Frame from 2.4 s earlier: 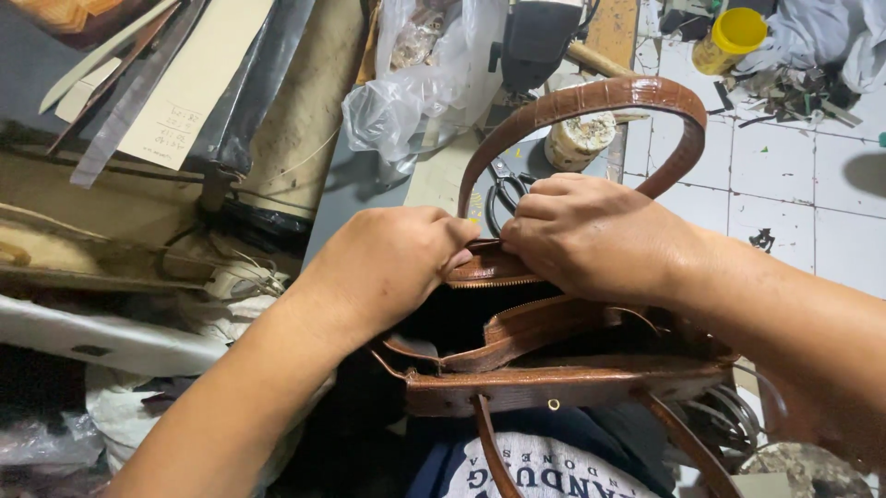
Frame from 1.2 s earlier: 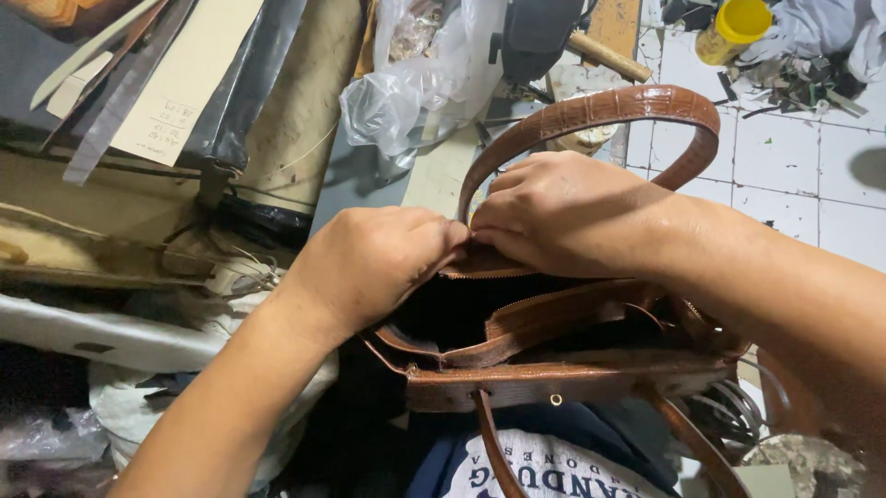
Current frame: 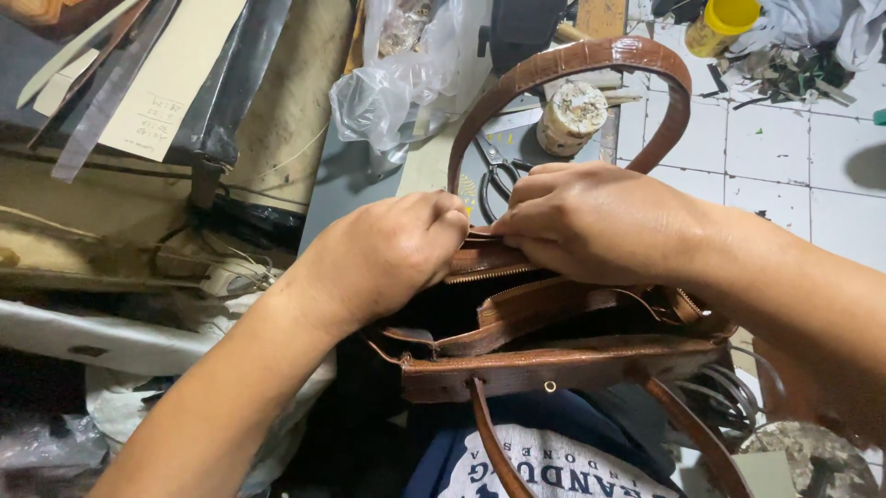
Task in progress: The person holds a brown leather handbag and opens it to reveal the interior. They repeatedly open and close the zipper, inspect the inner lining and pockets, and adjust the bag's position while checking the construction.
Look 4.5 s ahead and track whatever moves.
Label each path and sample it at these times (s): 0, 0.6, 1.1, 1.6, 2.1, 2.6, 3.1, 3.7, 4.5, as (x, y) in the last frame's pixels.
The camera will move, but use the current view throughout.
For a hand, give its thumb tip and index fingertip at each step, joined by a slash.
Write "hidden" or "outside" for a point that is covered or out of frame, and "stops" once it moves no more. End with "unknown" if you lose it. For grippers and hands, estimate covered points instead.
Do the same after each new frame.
brown leather handbag: (548, 318) (543, 313) (542, 310) (544, 310) (548, 309) (562, 307) (590, 300) (588, 307) (542, 329)
left hand: (444, 236)/(449, 231) (449, 241)/(439, 224) (447, 241)/(449, 221) (451, 243)/(446, 226) (449, 238)/(439, 236) (457, 235)/(460, 236) (476, 237)/(485, 237) (544, 231)/(534, 238) (585, 223)/(575, 226)
right hand: (511, 244)/(485, 237) (489, 227)/(513, 231) (477, 227)/(511, 233) (486, 228)/(509, 233) (495, 226)/(506, 226) (563, 229)/(560, 214) (724, 226)/(706, 192) (727, 263)/(716, 239) (655, 221)/(644, 198)

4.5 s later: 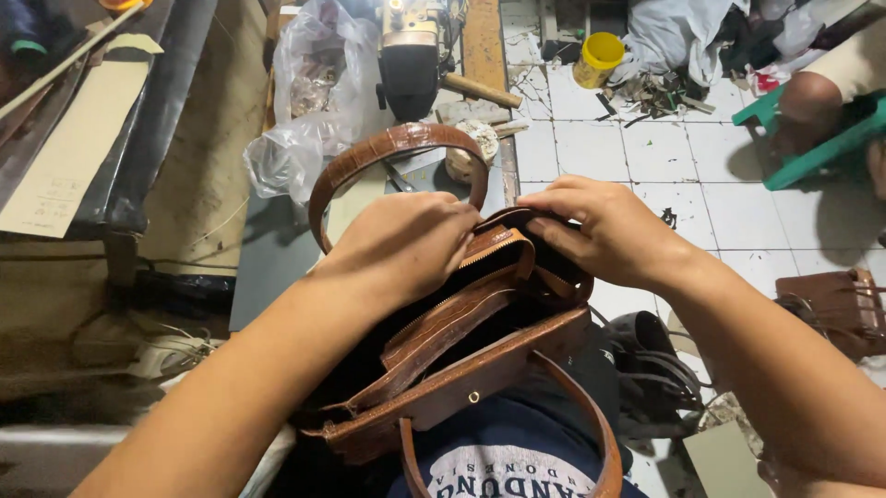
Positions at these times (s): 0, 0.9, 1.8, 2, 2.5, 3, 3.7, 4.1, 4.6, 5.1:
brown leather handbag: (454, 335) (459, 324) (459, 329) (460, 328) (462, 328) (471, 324) (472, 309) (473, 307) (469, 312) (467, 312)
left hand: (467, 234)/(465, 239) (466, 225)/(461, 230) (465, 222)/(454, 222) (472, 217)/(458, 223) (476, 225)/(461, 225) (486, 225)/(465, 230) (474, 239)/(458, 235) (450, 254)/(479, 235) (442, 243)/(451, 243) (431, 242)/(422, 255)
right hand: (530, 224)/(517, 207) (526, 223)/(518, 216) (505, 217)/(499, 215) (496, 213)/(491, 214) (497, 211)/(502, 212) (504, 217)/(509, 218) (506, 222)/(512, 222) (500, 228)/(506, 223) (506, 221)/(505, 222) (493, 221)/(494, 199)

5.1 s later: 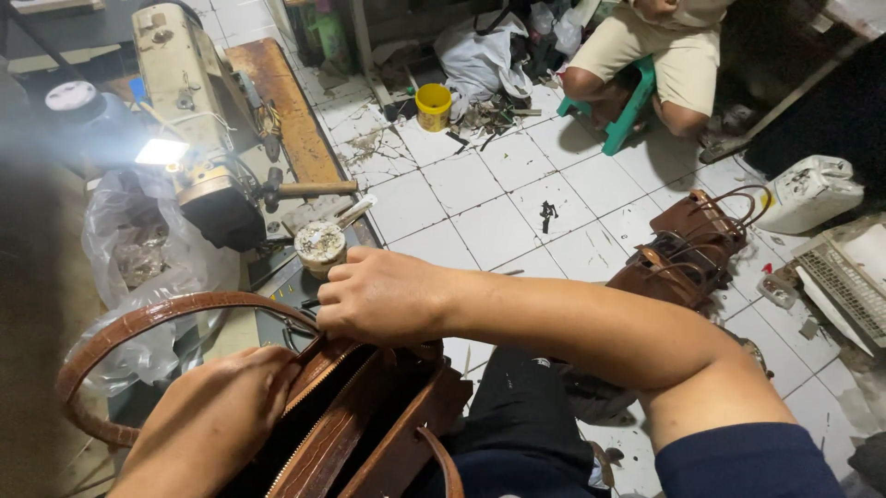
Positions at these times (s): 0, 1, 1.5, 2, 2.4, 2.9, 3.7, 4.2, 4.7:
brown leather handbag: (346, 426) (350, 426) (348, 428) (345, 427) (340, 429) (341, 451) (331, 454) (330, 457) (319, 458)
left hand: (287, 375)/(285, 390) (267, 397)/(275, 389) (271, 389)/(265, 403) (240, 443)/(263, 380) outside/(238, 414) (201, 475)/(195, 487) (190, 488)/(180, 497) (184, 488)/(187, 482) (191, 484)/(190, 476)
right hand: (336, 329)/(326, 312) (324, 336)/(322, 337) (316, 339)/(323, 336) (309, 342)/(315, 335) (318, 339)/(319, 338) (326, 336)/(318, 335) (353, 313)/(369, 306) (373, 320)/(361, 305) (328, 328)/(328, 323)

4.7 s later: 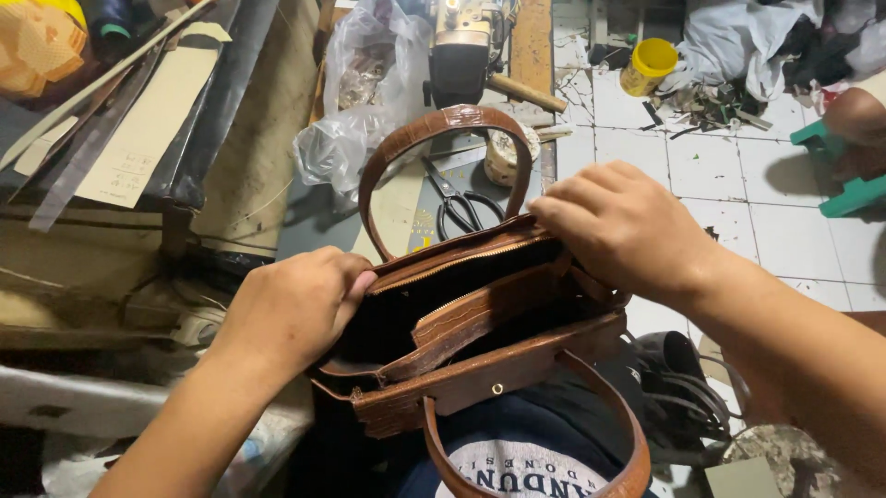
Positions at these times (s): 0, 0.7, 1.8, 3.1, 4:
brown leather handbag: (473, 324) (463, 329) (468, 320) (457, 295) (415, 256)
left hand: (366, 282)/(362, 276) (371, 269)/(358, 274) (391, 243)/(378, 222) (530, 444)/(527, 375) (343, 304)/(311, 279)
right hand: (546, 217)/(543, 213) (478, 229)/(488, 228) (711, 496)/(647, 362) (479, 150)/(461, 114) (677, 329)/(648, 285)

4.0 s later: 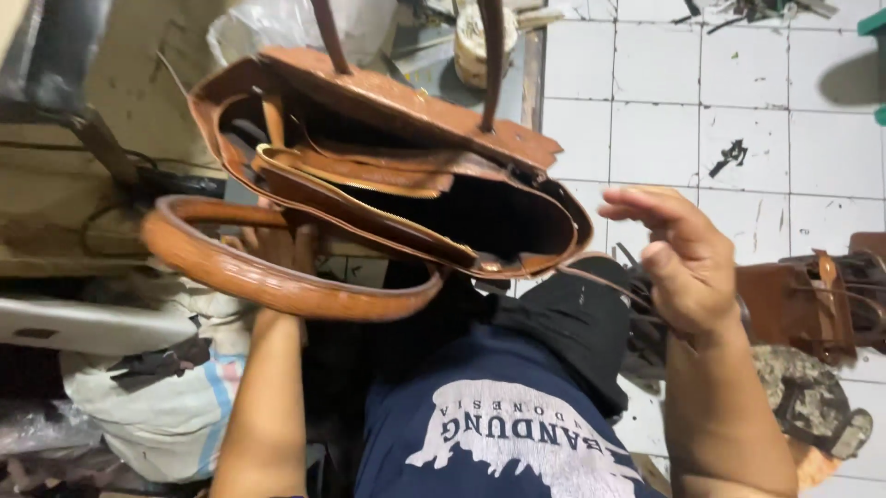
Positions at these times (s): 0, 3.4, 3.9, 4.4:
brown leather handbag: (388, 173) (394, 138) (385, 157) (398, 173)
right hand: (649, 246)/(626, 195) (570, 174)/(563, 166) (578, 167)/(566, 168) (590, 127)/(582, 135)

